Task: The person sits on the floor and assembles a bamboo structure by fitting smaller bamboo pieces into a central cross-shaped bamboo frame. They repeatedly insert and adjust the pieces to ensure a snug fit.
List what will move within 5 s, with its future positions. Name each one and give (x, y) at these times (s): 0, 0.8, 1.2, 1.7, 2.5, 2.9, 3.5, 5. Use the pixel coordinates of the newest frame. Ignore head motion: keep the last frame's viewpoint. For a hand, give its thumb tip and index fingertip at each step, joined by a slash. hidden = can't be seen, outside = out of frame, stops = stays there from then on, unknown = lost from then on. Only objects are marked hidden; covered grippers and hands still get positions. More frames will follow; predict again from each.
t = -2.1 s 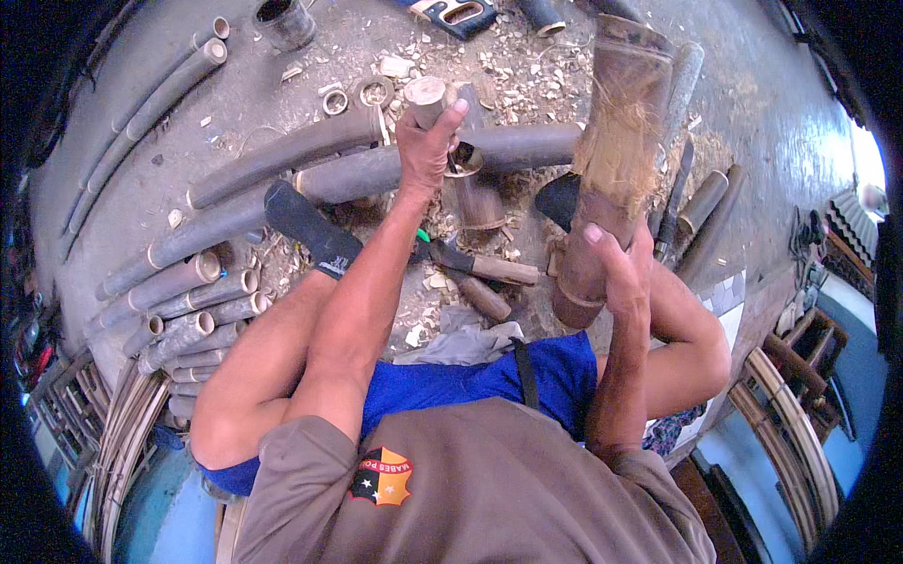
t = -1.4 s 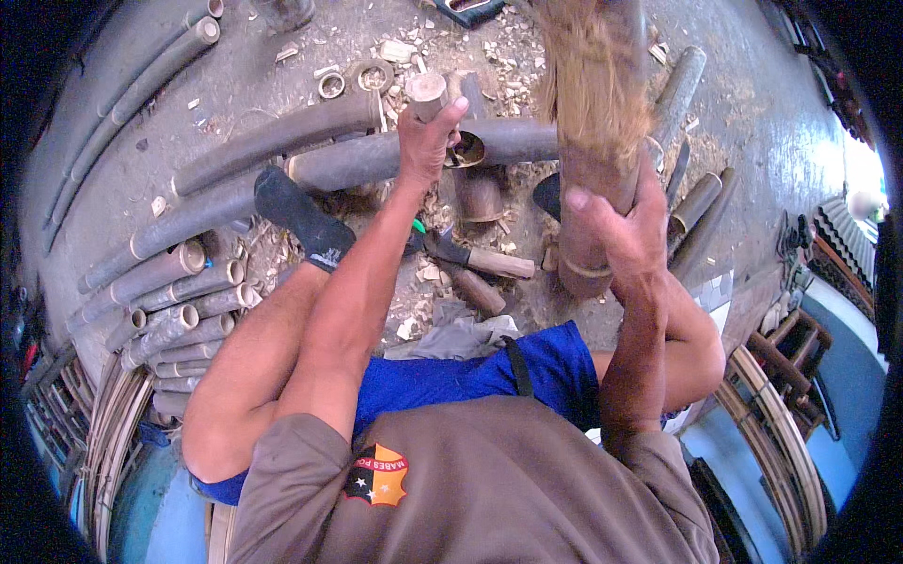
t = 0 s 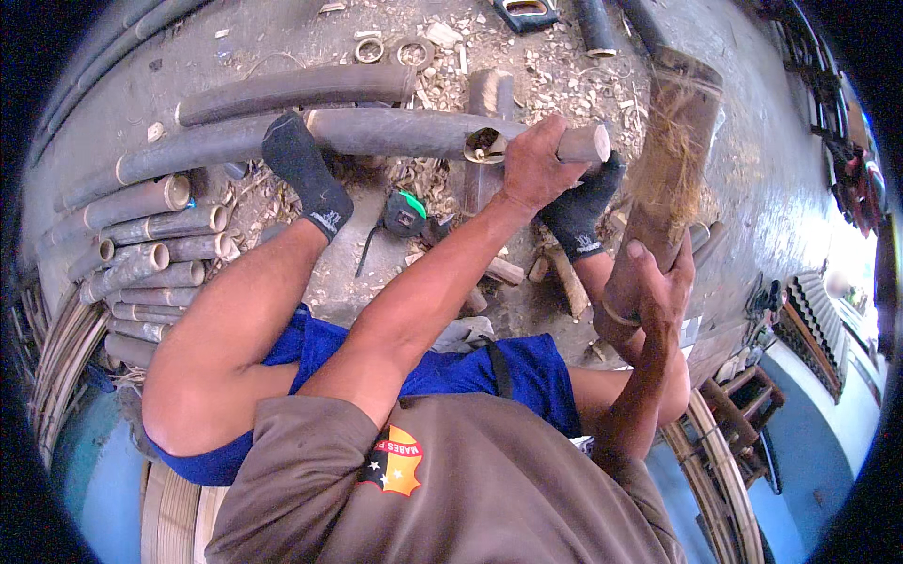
frayed bamboo mallet: (663, 195) (723, 155) (630, 145) (620, 193) (603, 179) (624, 156) (562, 169) (603, 207)
wooden-handled chisel: (543, 147) (532, 134) (530, 142) (493, 116) (488, 111) (486, 110) (500, 145) (530, 174)
left hand: (587, 165)/(567, 134) (575, 146)/(551, 126) (569, 158)/(550, 139) (534, 126)/(521, 112) (520, 107)/(503, 115) (515, 107)/(501, 111) (534, 168)/(534, 139) (554, 193)/(547, 173)
right hand: (633, 237)/(657, 214) (687, 218)/(703, 191) (612, 200)/(640, 168) (584, 247)/(617, 217) (573, 240)/(609, 205) (577, 213)/(622, 167) (545, 229)/(590, 182) (570, 264)/(600, 231)

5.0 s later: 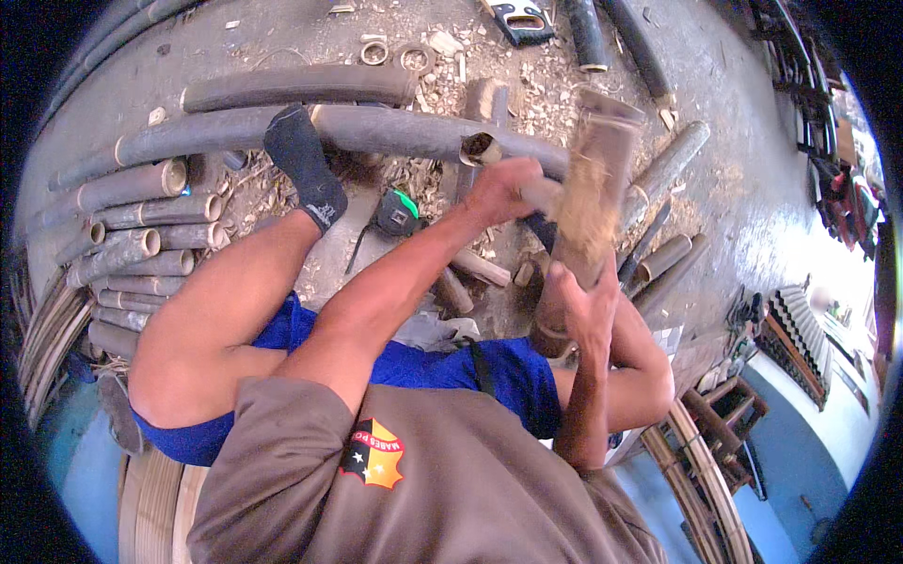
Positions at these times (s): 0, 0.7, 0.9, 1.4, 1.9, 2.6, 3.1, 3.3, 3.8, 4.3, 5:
frayed bamboo mallet: (588, 214) (585, 246) (590, 260) (626, 264) (621, 253) (602, 228) (634, 189) (611, 190) (644, 199) (651, 224) (655, 259)
wooden-handled chisel: (519, 183) (488, 127) (413, 143) (427, 106) (523, 186) (520, 175) (507, 135) (524, 161) (446, 63) (374, 3) (374, 3)
short brown bamboo tube: (296, 85) (296, 85) (296, 85) (296, 85) (296, 85) (296, 85) (296, 85) (296, 85) (296, 85) (291, 88) (414, 76)
left hand: (542, 201)/(535, 182) (466, 136)/(479, 112) (415, 150)/(444, 121) (435, 135)/(429, 111) (540, 211)/(553, 181) (536, 197)/(542, 172) (537, 154)/(538, 134) (547, 172)/(548, 144) (462, 83)/(461, 51) (363, 109)/(349, 75) (461, 172)/(476, 116)
right hand: (555, 267)/(585, 238) (536, 281)/(560, 255) (540, 284)/(564, 259) (555, 292)/(584, 260) (562, 301)/(589, 271) (536, 272)/(572, 252) (569, 227)/(609, 209) (566, 230)/(601, 208) (629, 224)/(645, 220) (632, 228)/(652, 248) (496, 213)/(547, 179)

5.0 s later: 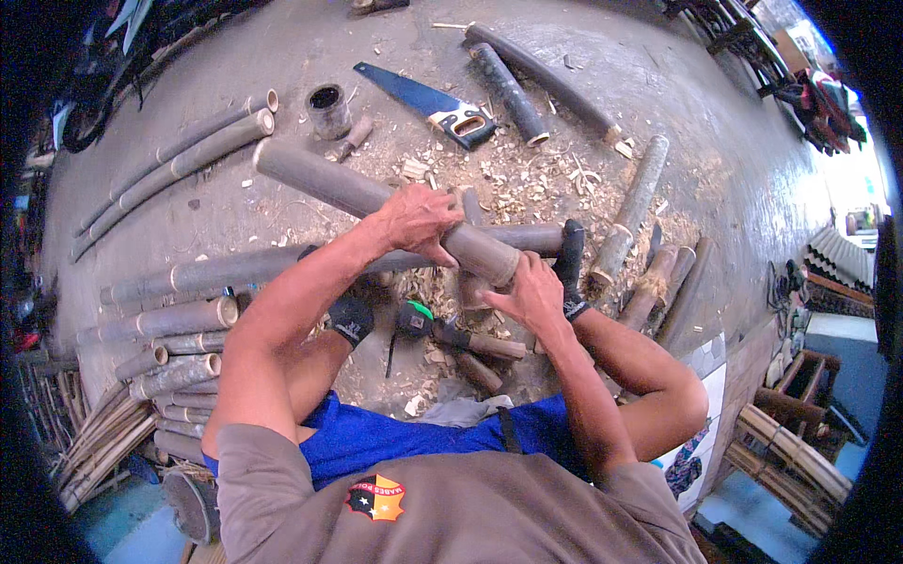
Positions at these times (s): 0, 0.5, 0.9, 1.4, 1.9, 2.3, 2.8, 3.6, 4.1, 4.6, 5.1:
long bamboo pole with hole: (303, 262) (303, 262) (329, 251) (341, 256) (343, 257) (341, 259) (349, 253) stops
short brown bamboo tube: (384, 207) (501, 156) (508, 132) (527, 143) stops
wooden-handled carving knife: (476, 341) (476, 341) (476, 341) (476, 341) (479, 346) (499, 314) (490, 292) (517, 234) (455, 296) (454, 289) (430, 254)
left hand: (447, 268)/(445, 221) (467, 253)/(466, 204) (405, 263)/(397, 223) (408, 270)/(395, 232) (450, 270)/(444, 223) (459, 269)/(442, 230) (482, 262)/(444, 238) (482, 244)/(447, 241) (452, 269)/(446, 230) (448, 266)/(448, 230) (449, 251)/(446, 234)
right hand: (487, 292)/(520, 249) (512, 246)/(544, 236) (530, 209)/(551, 193) (505, 262)/(519, 229) (472, 355)/(473, 335) (490, 306)/(490, 310) (487, 283)/(480, 295) (509, 240)/(520, 246) (448, 306)/(452, 289) (441, 294)/(444, 291) (433, 230)/(427, 235)

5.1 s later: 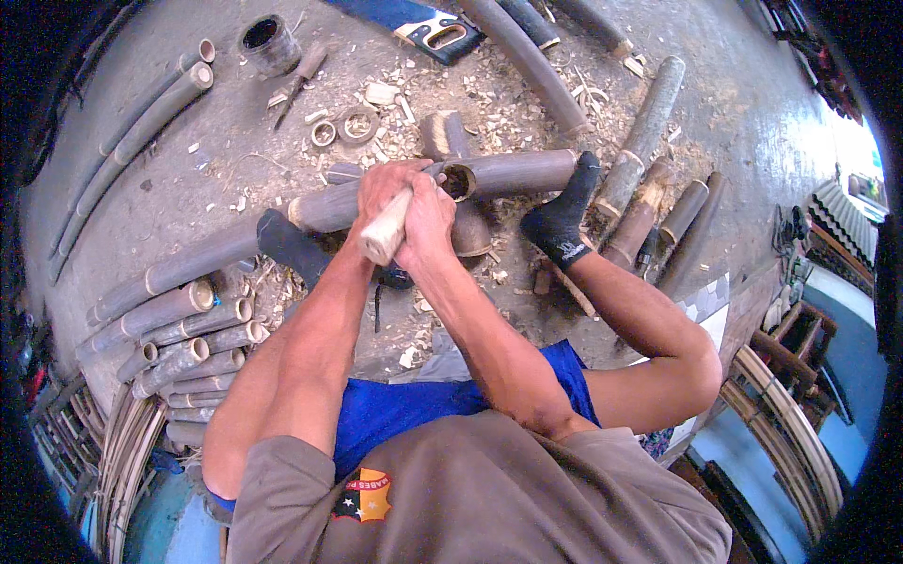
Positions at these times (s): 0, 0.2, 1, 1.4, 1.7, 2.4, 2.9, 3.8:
wooden-handled carving knife: (406, 209) (404, 175) (510, 219) (517, 184) (429, 240) (508, 91) (430, 112) (518, 159)
left hand: (431, 189)/(426, 168) (434, 181)/(422, 160) (467, 183)/(420, 165) (458, 193)/(424, 164) (425, 211)/(412, 165) (529, 83)/(515, 108) (406, 106)/(448, 120) (545, 150)/(521, 172)
right hand: (409, 172)/(402, 178) (419, 146)/(411, 148) (500, 219)/(497, 213) (493, 198)/(492, 187) (425, 208)/(420, 216) (585, 55)/(553, 60) (375, 87)/(387, 91) (560, 107)/(549, 115)

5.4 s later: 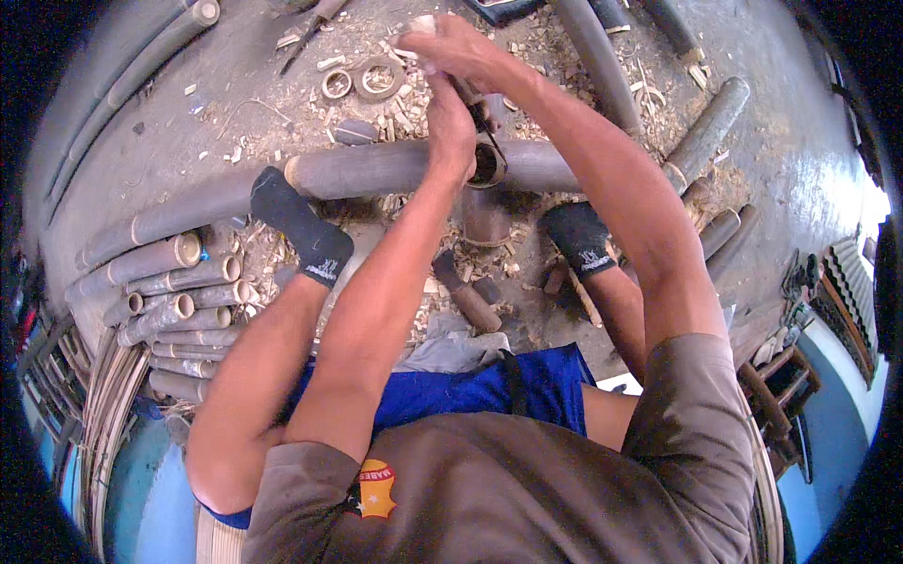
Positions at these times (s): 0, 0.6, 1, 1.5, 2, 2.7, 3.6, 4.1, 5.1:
long bamboo pole with hole: (302, 175) (302, 175) (302, 175) (302, 175) (302, 175) (206, 125) (44, 355) hidden hidden
short brown bamboo tube: (597, 51) (597, 51) (597, 51) (597, 51) (607, 18) (558, 286) (530, 429) (553, 357) (597, 220)
wooden-handled carving knife: (461, 87) (559, 150) (463, 99) (353, 32) (344, 100) stops
left hand: (432, 71)/(475, 78) (583, 115)/(552, 138) (470, 75)/(460, 110) (373, 31)/(368, 44) (384, 116)/(356, 87) (392, 79)/(358, 14) unknown
right hand: (398, 47)/(411, 53) (600, 87)/(592, 91) (433, 25)/(430, 38) (514, 8)/(538, 7) (601, 81)/(629, 78) (513, 329)/(563, 291) (486, 359)/(503, 266) (499, 265)/(586, 210) (526, 197)/(612, 131)

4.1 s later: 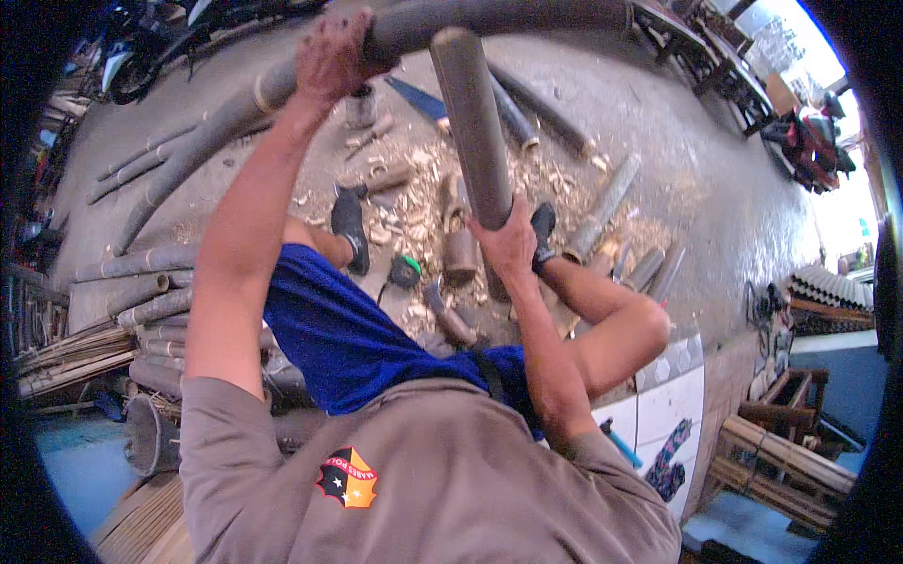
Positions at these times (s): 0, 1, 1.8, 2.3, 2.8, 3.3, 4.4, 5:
long bamboo pole with hole: (279, 87) (252, 96) (310, 137) (352, 36) (347, 25) (381, 74) (305, 115) (317, 153)
short brown bamboo tube: (480, 148) (489, 127) (487, 174) (457, 152) (481, 194) (490, 224) (507, 161) (502, 192)
left hand: (394, 53)/(374, 12) (390, 56)/(373, 8) (418, 142)/(409, 90) (374, 56)/(371, 17) (366, 33)/(365, 10) (409, 90)/(407, 60) (427, 114)/(418, 61) (450, 165)/(439, 111)
right hand: (471, 218)/(514, 194) (482, 184)/(517, 154) (552, 67)/(561, 73) (539, 216)/(509, 229) (520, 281)/(488, 265) (483, 326)/(494, 289) (502, 215)/(526, 196) (571, 91)/(601, 110)

